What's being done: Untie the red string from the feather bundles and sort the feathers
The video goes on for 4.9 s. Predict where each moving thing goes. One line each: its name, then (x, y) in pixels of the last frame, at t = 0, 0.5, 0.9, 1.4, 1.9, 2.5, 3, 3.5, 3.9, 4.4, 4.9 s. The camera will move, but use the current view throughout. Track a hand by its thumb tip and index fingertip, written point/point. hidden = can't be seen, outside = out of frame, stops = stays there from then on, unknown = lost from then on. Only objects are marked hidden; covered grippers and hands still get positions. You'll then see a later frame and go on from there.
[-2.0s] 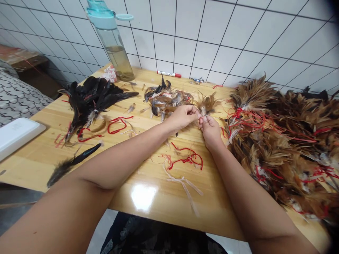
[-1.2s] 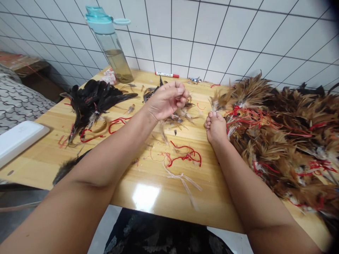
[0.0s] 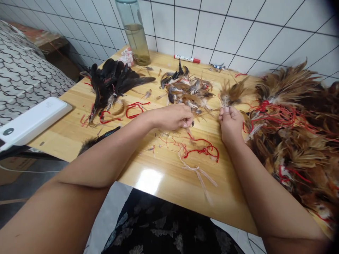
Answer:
small bunch of brown feathers: (232, 94) (215, 100) (206, 103) (204, 104) (216, 96) (208, 101) (228, 96) (214, 102) (201, 112) (198, 103) (205, 103)
left hand: (184, 124)/(185, 127) (194, 115)/(197, 117) (199, 113)/(196, 117) (200, 114)/(196, 119) (201, 107)/(198, 110) (203, 114)/(202, 114) (185, 105)/(189, 106) (197, 112)/(200, 112) (210, 117)/(211, 113) (207, 111)/(200, 114) (205, 112)/(204, 109)
right hand: (223, 104)/(221, 115) (210, 112)/(209, 122) (205, 117)/(201, 124) (200, 118)/(199, 124) (209, 108)/(210, 119) (199, 116)/(198, 123) (218, 106)/(216, 115) (211, 113)/(210, 122) (207, 121)/(204, 121) (200, 115)/(200, 125) (203, 114)/(204, 124)

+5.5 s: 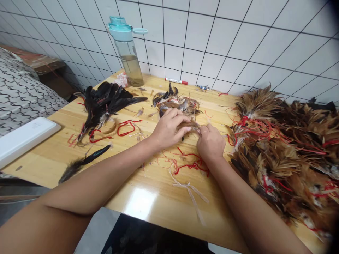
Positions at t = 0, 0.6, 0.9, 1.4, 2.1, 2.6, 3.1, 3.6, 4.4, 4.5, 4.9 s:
small bunch of brown feathers: (191, 126) (201, 118) (198, 117) (193, 118) (193, 117) (192, 116) (199, 115) (190, 118) (187, 122) stops
left hand: (190, 126)/(189, 124) (181, 117)/(180, 120) (185, 123)/(184, 125) (188, 124)/(187, 127) (186, 123)/(185, 126) (186, 122)/(185, 125) (190, 128)/(188, 131) (193, 131)/(191, 134) (193, 132)/(190, 128) (194, 132)/(189, 129) (196, 134)/(193, 128)
right hand: (200, 131)/(199, 133) (203, 127)/(201, 135) (200, 126)/(199, 133) (192, 127)/(192, 135) (192, 127)/(192, 134) (190, 129)/(194, 135) (196, 123)/(198, 133) (191, 130)/(191, 138) (189, 132)/(188, 139) (190, 132)/(188, 139) (192, 137)/(188, 140)

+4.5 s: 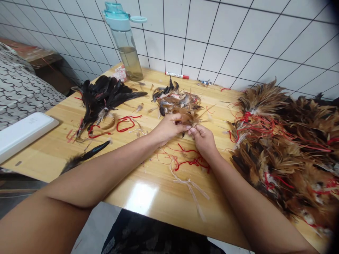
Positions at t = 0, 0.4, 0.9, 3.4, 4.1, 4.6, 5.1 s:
small bunch of brown feathers: (188, 118) (188, 117) (187, 117) (203, 112) (200, 112) (194, 112) (197, 111)
left hand: (195, 128)/(190, 125) (197, 130)/(194, 124) (193, 129)/(191, 123) (183, 129)/(179, 129) (191, 122)/(188, 121) (197, 131)/(190, 129) (194, 131)/(189, 122)
right hand: (191, 129)/(189, 135) (192, 133)/(189, 136) (184, 131)/(185, 136) (200, 121)/(197, 128) (198, 123)/(196, 129) (195, 125)/(193, 131) (196, 124)/(193, 130)

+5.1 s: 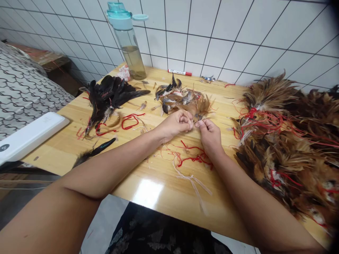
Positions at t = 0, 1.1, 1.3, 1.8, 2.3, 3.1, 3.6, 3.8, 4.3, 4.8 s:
small bunch of brown feathers: (200, 108) (196, 112) (194, 113) (194, 112) (192, 113) (189, 114) (209, 106) stops
left hand: (196, 128)/(192, 119) (196, 125)/(191, 123) (195, 125)/(190, 124) (195, 125)/(190, 123) (196, 126)/(189, 123) (196, 126)/(196, 122) (184, 120)/(185, 120) (185, 123)/(186, 122) (182, 115)/(181, 117) (177, 120)/(176, 119)
right hand: (198, 121)/(196, 127) (196, 124)/(197, 130) (195, 125)/(196, 131) (193, 125)/(194, 130) (191, 127)/(193, 134) (188, 126)/(191, 134) (206, 117)/(205, 124) stops

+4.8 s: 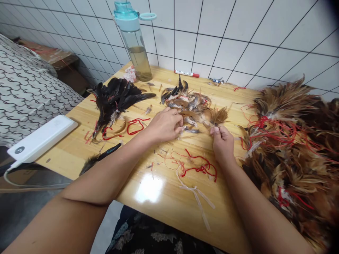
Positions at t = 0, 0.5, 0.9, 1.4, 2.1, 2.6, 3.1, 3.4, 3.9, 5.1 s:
small bunch of brown feathers: (217, 116) (214, 119) (200, 122) (202, 121) (213, 117) (201, 121) (215, 116) (215, 117) (210, 119) (220, 116)
left hand: (182, 128)/(181, 126) (186, 127)/(188, 129) (197, 133)/(193, 135) (192, 126)/(193, 126) (185, 125)/(185, 127) (200, 133)/(190, 132) (188, 127)/(189, 127) (189, 131)/(190, 133) (198, 127)/(193, 128) (190, 126)/(195, 126)
right hand: (214, 127)/(212, 135) (212, 129)/(209, 136) (202, 132)/(199, 140) (200, 132)/(200, 139) (208, 129)/(206, 135) (201, 133)/(199, 139) (208, 128)/(206, 134) (208, 128)/(207, 135) (206, 130)/(202, 135) (210, 126)/(207, 131)

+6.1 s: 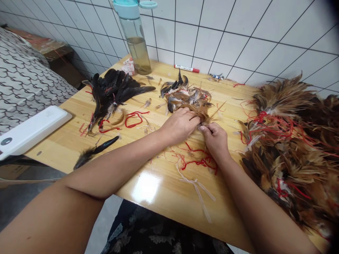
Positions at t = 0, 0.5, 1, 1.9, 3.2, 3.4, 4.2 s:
small bunch of brown feathers: (202, 114) (213, 113) (219, 111) (200, 116) (195, 111) (197, 116) (211, 112)
left hand: (199, 124)/(197, 124) (193, 118)/(193, 117) (182, 123)/(183, 126) (201, 127)/(198, 124) (201, 124)/(196, 124) (200, 128)/(199, 127) (165, 94)/(167, 94)
right hand: (201, 126)/(202, 133) (206, 123)/(205, 128) (210, 121)/(207, 125) (197, 128)/(196, 135) (195, 128)/(194, 131) (192, 131)/(197, 139) (209, 123)/(206, 131)

